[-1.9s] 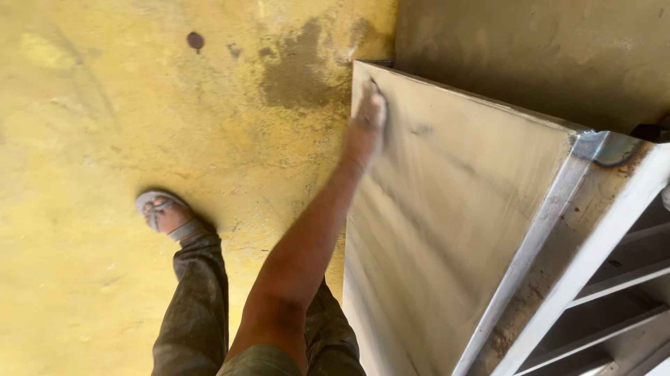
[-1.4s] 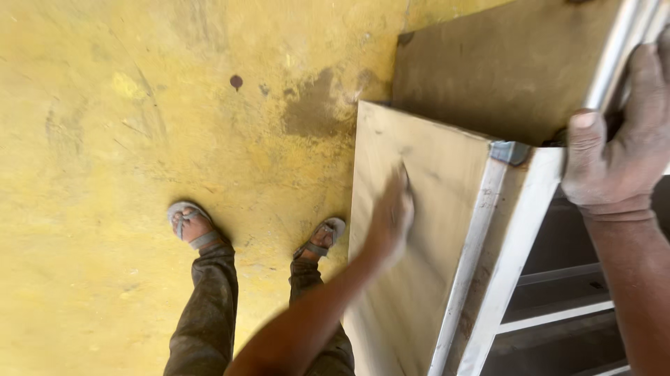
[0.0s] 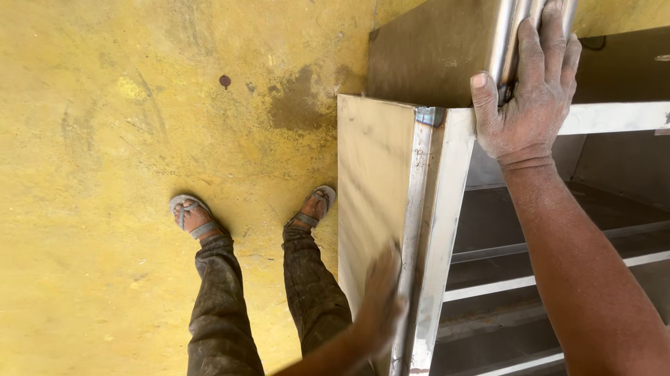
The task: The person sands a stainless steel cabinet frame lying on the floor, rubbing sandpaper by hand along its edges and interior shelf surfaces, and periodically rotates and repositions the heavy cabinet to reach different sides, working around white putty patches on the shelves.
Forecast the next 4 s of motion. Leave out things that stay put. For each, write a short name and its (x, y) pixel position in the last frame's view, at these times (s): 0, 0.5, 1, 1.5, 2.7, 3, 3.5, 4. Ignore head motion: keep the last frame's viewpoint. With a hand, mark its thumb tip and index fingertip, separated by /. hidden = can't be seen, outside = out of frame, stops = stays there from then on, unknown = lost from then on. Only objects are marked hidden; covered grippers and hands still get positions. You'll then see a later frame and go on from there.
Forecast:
dark grey sandpaper sheet: (396, 261) (399, 283) (409, 206) (429, 140) (408, 218) (449, 93) (411, 112) (417, 185)
left hand: (392, 202)/(391, 166) (409, 241)/(396, 189) (422, 238)/(409, 189) (447, 189)/(430, 144) (449, 231)/(411, 170) (482, 136)/(466, 63) (405, 169)/(428, 128) (416, 215)/(434, 175)
right hand: (476, 79)/(528, 24) (475, 76)/(524, 27) (474, 79)/(522, 20) (466, 63)/(517, 15) (423, 75)/(466, 30) (543, 133)/(571, 89) (413, 317)/(430, 307) (444, 348)/(435, 310)

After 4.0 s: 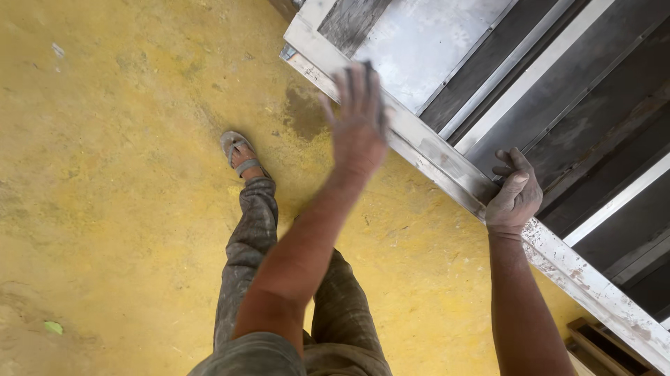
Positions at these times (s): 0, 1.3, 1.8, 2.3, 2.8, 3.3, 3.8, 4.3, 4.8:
dark grey sandpaper sheet: (368, 90) (310, 74) (304, 43) (325, 6) outside outside outside (325, 4) outside
left hand: (390, 107)/(373, 70) (344, 84)/(332, 40) (348, 45)/outside (364, 26)/outside outside (362, 15)/(357, 18) outside outside outside
right hand: (523, 177)/(513, 154) (490, 173)/(495, 168) (443, 181)/(465, 177) (382, 137)/(412, 132) (340, 61)/(371, 37) outside outside (306, 41)/outside (369, 28)/outside

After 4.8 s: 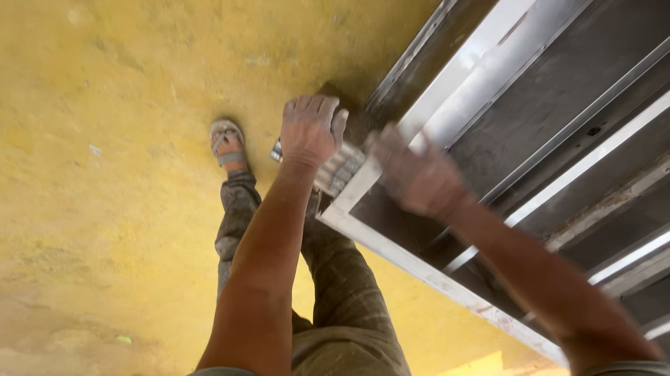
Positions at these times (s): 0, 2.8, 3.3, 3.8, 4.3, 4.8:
dark grey sandpaper sheet: (385, 149) (401, 251) (465, 307) (413, 275) (377, 118) (347, 206)
left hand: (350, 106)/(341, 95) (350, 102)/(334, 73) (373, 89)/(357, 68) unknown
right hand: (386, 178)/(370, 141) (365, 256)/(365, 235) (410, 274)/(441, 268) (394, 262)/(415, 262) (363, 132)/(376, 125) (350, 171)/(372, 165)

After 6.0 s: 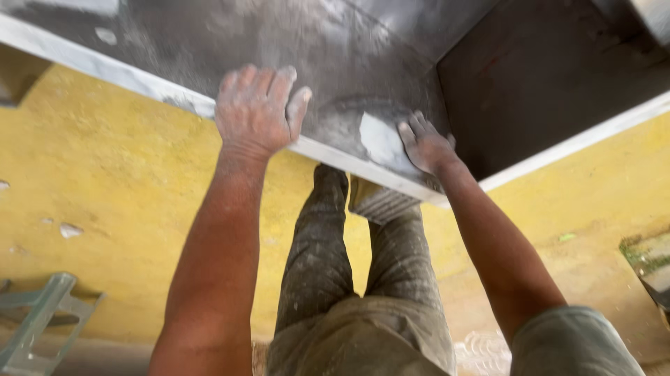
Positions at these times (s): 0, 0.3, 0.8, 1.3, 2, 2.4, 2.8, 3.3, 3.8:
dark grey sandpaper sheet: (417, 129) (395, 135) (371, 135) (398, 125) (328, 146) (331, 150) (370, 162) (406, 146) (424, 161)
left hand: (306, 90)/(289, 73) (303, 90)/(288, 76) (305, 90)/(291, 78) (306, 90)/(291, 84) (298, 91)/(285, 82) (297, 93)/(285, 83) (298, 94)/(285, 86) stops
right hand: (373, 123)/(378, 109) (367, 137)/(368, 120) (370, 155)/(377, 135) (373, 152)/(366, 137) (345, 170)/(348, 141) (352, 174)/(352, 147) (367, 169)/(370, 143) (384, 147)/(389, 131) (408, 156)/(414, 143)

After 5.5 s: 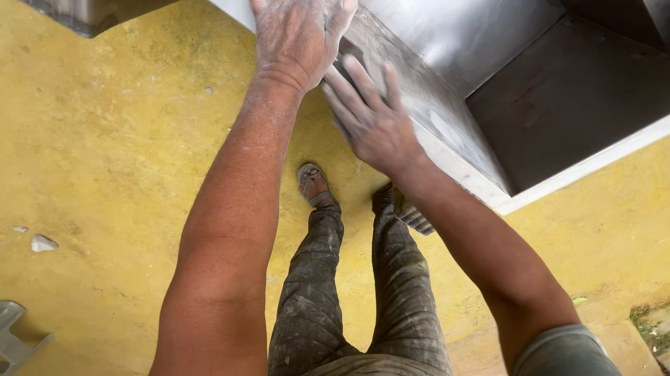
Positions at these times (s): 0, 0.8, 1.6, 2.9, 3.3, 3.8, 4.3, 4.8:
dark grey sandpaper sheet: (345, 92) (414, 133) (458, 180) (538, 168) (528, 211) (573, 141) (603, 145) (637, 120)
left hand: (341, 13)/outside (342, 222)/(329, 195) (377, 199)/(365, 157) (468, 138)/(446, 121) (457, 140)/(436, 125) (472, 139)/(454, 123) (462, 140)/(441, 125) (450, 141)/(430, 128)
right hand: (344, 126)/(335, 91) (380, 143)/(385, 104) (450, 200)/(427, 175) (509, 161)/(550, 141) (508, 195)/(560, 179) (550, 164)/(564, 127) (576, 153)/(622, 130) (615, 133)/(639, 109)

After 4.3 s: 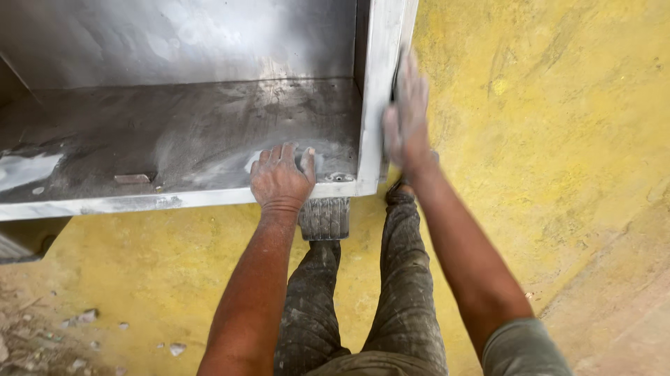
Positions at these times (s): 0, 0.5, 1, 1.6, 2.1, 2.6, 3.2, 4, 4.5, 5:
dark grey sandpaper sheet: (399, 84) (408, 40) outside outside outside outside hidden hidden hidden hidden
left hand: (310, 149)/(292, 145) (304, 155)/(285, 154) (305, 153)/(286, 151) (323, 0)/outside outside outside outside unknown
right hand: (384, 105)/(400, 61) (390, 72)/(408, 25) outside outside outside unknown

